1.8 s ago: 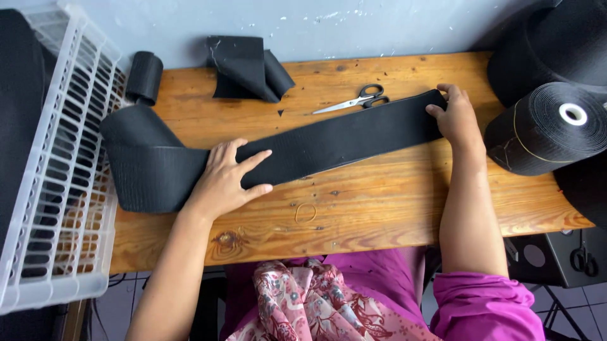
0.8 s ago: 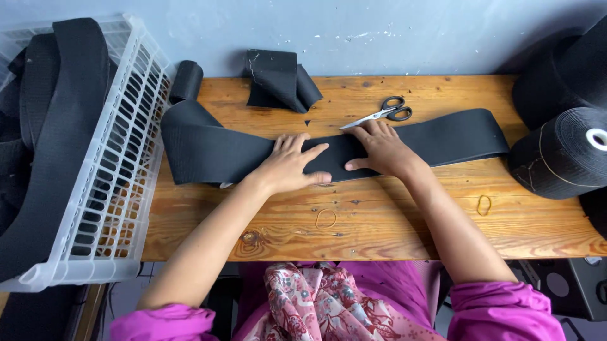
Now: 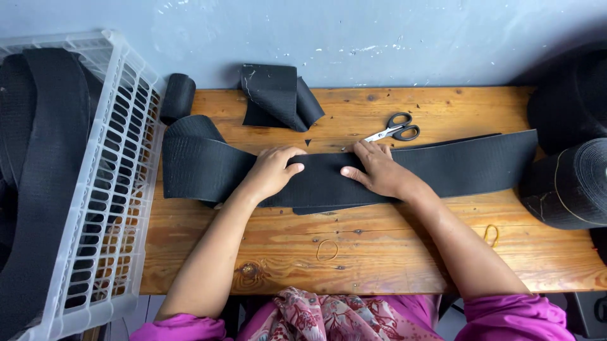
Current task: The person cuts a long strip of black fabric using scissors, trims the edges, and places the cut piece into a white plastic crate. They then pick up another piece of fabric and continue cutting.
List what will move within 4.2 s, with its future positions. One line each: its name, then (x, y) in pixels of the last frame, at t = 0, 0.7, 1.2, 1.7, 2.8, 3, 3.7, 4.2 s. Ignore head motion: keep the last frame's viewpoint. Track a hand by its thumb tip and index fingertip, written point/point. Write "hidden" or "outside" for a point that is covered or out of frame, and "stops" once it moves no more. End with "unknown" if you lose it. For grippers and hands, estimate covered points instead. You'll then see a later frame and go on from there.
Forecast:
long black fabric strip: (327, 179) (322, 177) (318, 172) (315, 172) (316, 168) stops
left hand: (304, 165)/(306, 152) (294, 163)/(295, 155) (294, 157)/(295, 148) (290, 157)/(291, 150) (273, 155)/(271, 150) (270, 154)/(270, 148) (264, 154)/(263, 149) (264, 158)/(262, 150)
right hand: (341, 170)/(345, 155) (344, 177)/(348, 154) (343, 175)/(342, 146) (345, 171)/(343, 143) (421, 155)/(425, 131) (428, 144)/(435, 120) (470, 140)/(486, 134) (480, 140)/(480, 134)

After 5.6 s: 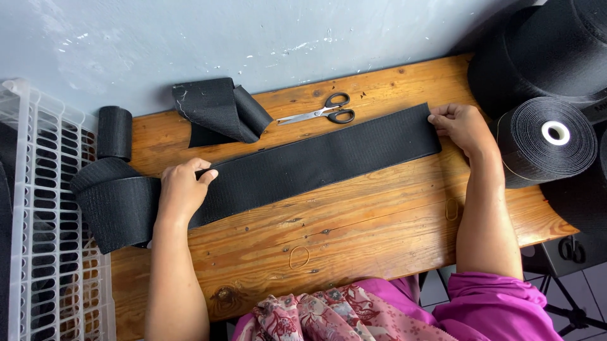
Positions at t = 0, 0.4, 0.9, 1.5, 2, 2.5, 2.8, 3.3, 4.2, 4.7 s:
long black fabric strip: (270, 175) (270, 176) (270, 175) (270, 175) (270, 176) (270, 176) (271, 175) (272, 175) (280, 178) (291, 175)
left hand: (212, 173)/(210, 167) (214, 174)/(209, 167) (212, 173)/(210, 165) (212, 174)/(210, 167) (213, 174)/(210, 167) (214, 174)/(209, 168) (214, 174)/(209, 168) (213, 173)/(209, 168) (239, 171)/(235, 168) (258, 165)/(254, 163)
right hand: (428, 119)/(429, 114) (431, 122)/(427, 115) (429, 119)/(429, 114) (429, 121)/(427, 118) (429, 120)/(426, 118) (430, 120)/(428, 114) (427, 124)/(429, 114) (429, 121)/(428, 112) (455, 112)/(452, 102) (423, 105)/(417, 94)

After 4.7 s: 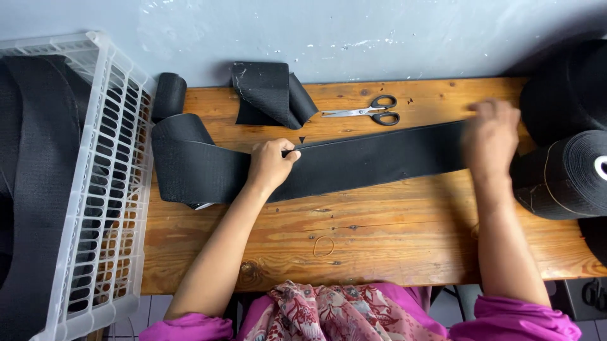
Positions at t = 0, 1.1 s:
right hand: (473, 121)/(469, 109) (334, 161)/(331, 144)

